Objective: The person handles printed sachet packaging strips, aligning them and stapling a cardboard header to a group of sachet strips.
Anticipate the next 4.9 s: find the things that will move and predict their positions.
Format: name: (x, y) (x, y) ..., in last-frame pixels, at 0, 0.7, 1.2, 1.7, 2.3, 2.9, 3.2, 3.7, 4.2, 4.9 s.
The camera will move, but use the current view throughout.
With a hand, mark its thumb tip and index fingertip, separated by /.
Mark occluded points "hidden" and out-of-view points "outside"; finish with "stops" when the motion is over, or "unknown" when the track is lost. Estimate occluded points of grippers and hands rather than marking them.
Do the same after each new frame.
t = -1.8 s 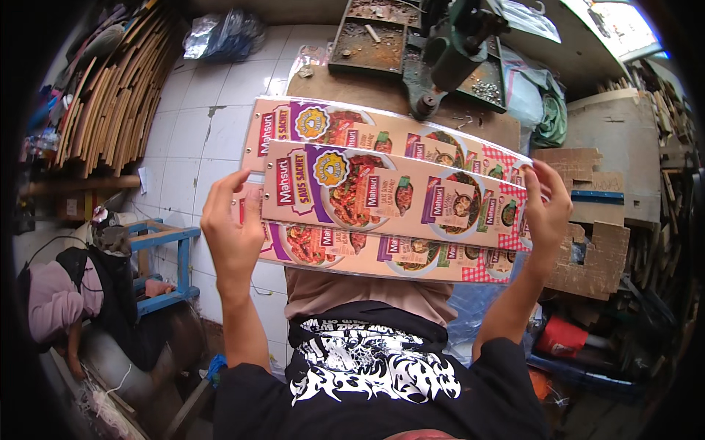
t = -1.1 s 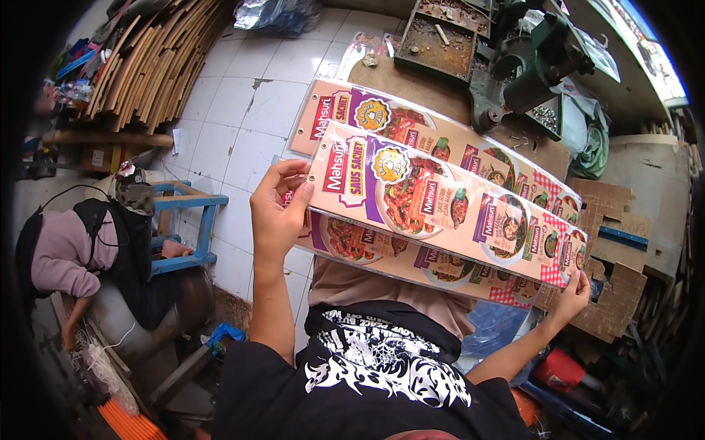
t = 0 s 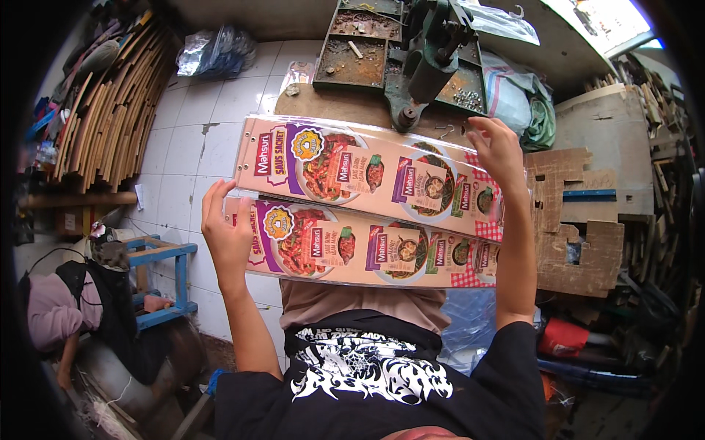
printed Mahsuri sachet strip: (363, 246) (363, 246) (366, 235) (359, 237) (375, 280) (406, 284) (404, 281) (404, 283) stops
small metal wire hook: (445, 130) (491, 159) (447, 224) (449, 220) (450, 226) (370, 236) (371, 231) (363, 210) (360, 207) (357, 209)
left hand: (243, 198)/(232, 182) (238, 229)/(219, 217) (236, 226)/(221, 219) (223, 229)/(217, 225) (252, 241)/(257, 229) (355, 218)/(361, 209) stops
right hand: (477, 131)/(477, 119) (491, 157)/(491, 159) (454, 231)/(454, 229) (458, 224)/(459, 221) (454, 236)/(455, 224) (377, 244)/(376, 230) (379, 241)/(377, 228) (375, 218)/(374, 206) (373, 215)/(369, 204) (372, 222)/(366, 206)

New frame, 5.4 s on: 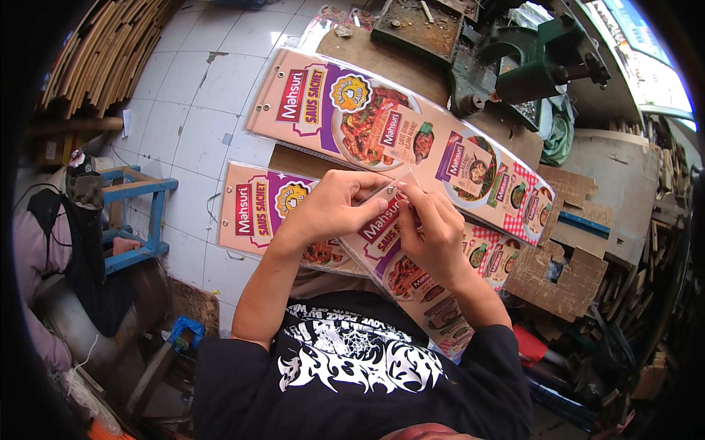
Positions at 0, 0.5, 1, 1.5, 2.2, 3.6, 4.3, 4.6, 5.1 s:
small metal wire hook: (397, 189) (394, 189) (393, 189) (391, 191) (410, 194) (401, 194) stops
left hand: (387, 202)/(395, 185) (386, 204)/(395, 188) (385, 204)/(393, 187) (383, 205)/(391, 179) (381, 204)/(385, 192) (298, 172)/(320, 176) (205, 152)/(205, 144) (187, 156)/(172, 145) (342, 186)/(343, 171)

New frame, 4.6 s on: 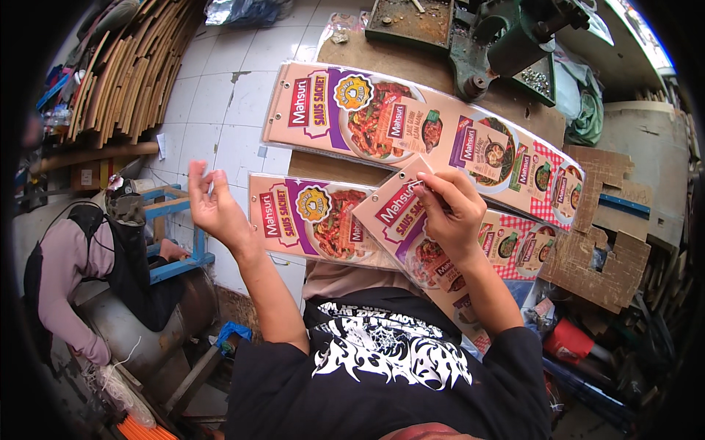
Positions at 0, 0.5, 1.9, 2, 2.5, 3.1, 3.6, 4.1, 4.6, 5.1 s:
printed Mahsuri sachet strip: (443, 267) (443, 267) (441, 265) (443, 267) (445, 275) (483, 281) (462, 273) (459, 266) (453, 266) (452, 266)
stack of printed sachet strips: (395, 232) (395, 232) (395, 232) (395, 232) (395, 232) (404, 218) (401, 208) stops
small metal wire hook: (415, 184) (420, 182) (430, 182) (431, 192) (433, 225) (498, 226) (460, 216) (475, 195) (434, 198) (415, 190)
left hand: (213, 170)/(200, 162) (357, 183)/(356, 169) (396, 182)/(395, 165) (396, 185)/(394, 169) (385, 202)/(370, 177) (362, 251)/(393, 217) (399, 235)/(406, 191) (404, 202)/(405, 189) (403, 207)/(410, 187) (404, 203)/(409, 183)
right hand: (420, 188)/(423, 174) (424, 187)/(426, 170) (434, 195)/(442, 185) (439, 203)/(445, 193) (445, 231)/(447, 223) (503, 233)/(503, 229) (470, 223)/(470, 219) (472, 204)/(481, 200) (435, 205)/(444, 200) (421, 202)/(427, 197)

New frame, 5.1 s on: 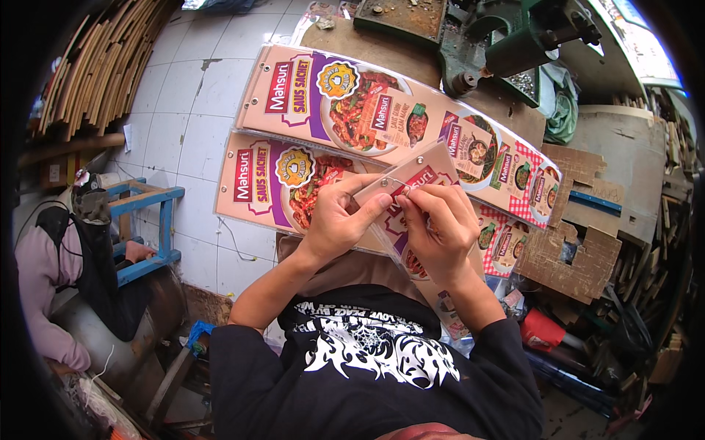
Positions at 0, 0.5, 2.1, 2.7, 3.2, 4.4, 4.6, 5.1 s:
small metal wire hook: (400, 186) (402, 183) (404, 174) (404, 174) (408, 174) (411, 186) (401, 184) (400, 183)
left hand: (386, 199)/(391, 179) (387, 197)/(392, 180) (386, 194)/(389, 167) (385, 193)/(388, 168) (384, 191)/(390, 170) (371, 171)/(386, 165) (300, 146)/(316, 134) (161, 154)/(145, 142)

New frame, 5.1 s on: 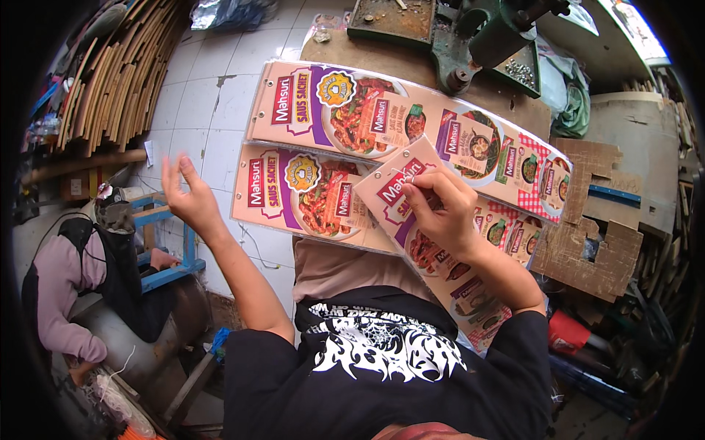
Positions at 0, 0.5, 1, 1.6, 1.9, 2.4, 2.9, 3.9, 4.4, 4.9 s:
small metal wire hook: (402, 184) (407, 184) (400, 185) (399, 183) (398, 182) (396, 185) (394, 186) (435, 194) (438, 188) (432, 188)
left hand: (180, 167)/(164, 156) (372, 189)/(369, 163) (391, 196)/(391, 176) (389, 194)/(390, 175) (388, 193)/(389, 174) (387, 197)/(385, 171) (387, 198)/(384, 170) (387, 196)/(386, 181) (357, 178)/(359, 173) (398, 199)/(405, 186)
right hand: (406, 188)/(414, 185) (412, 188)/(421, 184) (409, 189)/(416, 185) (407, 192)/(412, 187) (408, 192)/(412, 190) (407, 195)/(410, 196) (407, 201)/(406, 200) (431, 200)/(441, 203) (436, 192)/(444, 196) (432, 192)/(440, 195)

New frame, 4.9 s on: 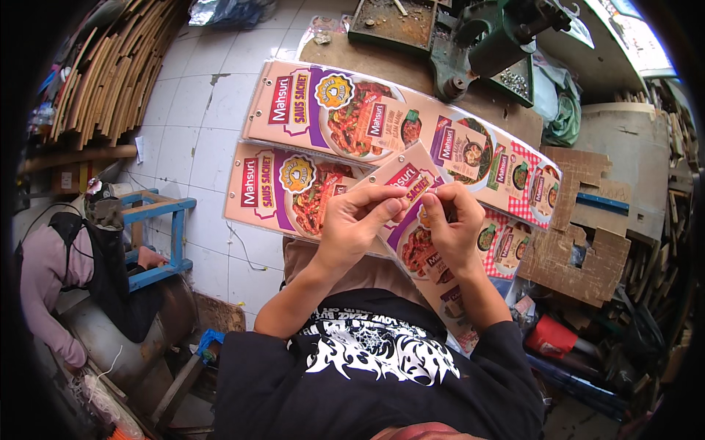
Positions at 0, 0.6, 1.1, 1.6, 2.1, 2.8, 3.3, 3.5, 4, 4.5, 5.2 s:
small metal wire hook: (425, 192) (410, 201) (407, 201) (406, 204) (408, 205) (409, 204) stops
left hand: (393, 202)/(400, 189) (394, 198)/(401, 184) (393, 198)/(399, 186) (391, 199)/(398, 189) (391, 198)/(397, 188) (391, 198)/(398, 187) (383, 201)/(392, 199) (359, 191)/(370, 184) (351, 197)/(359, 179) (359, 199)/(365, 183) (300, 190)/(295, 181)
right hand: (425, 196)/(434, 199) (414, 207)/(420, 204) (408, 208)/(418, 207) (402, 211)/(414, 213) (403, 209)/(417, 213) (404, 209)/(417, 211) (411, 204)/(419, 205) stops

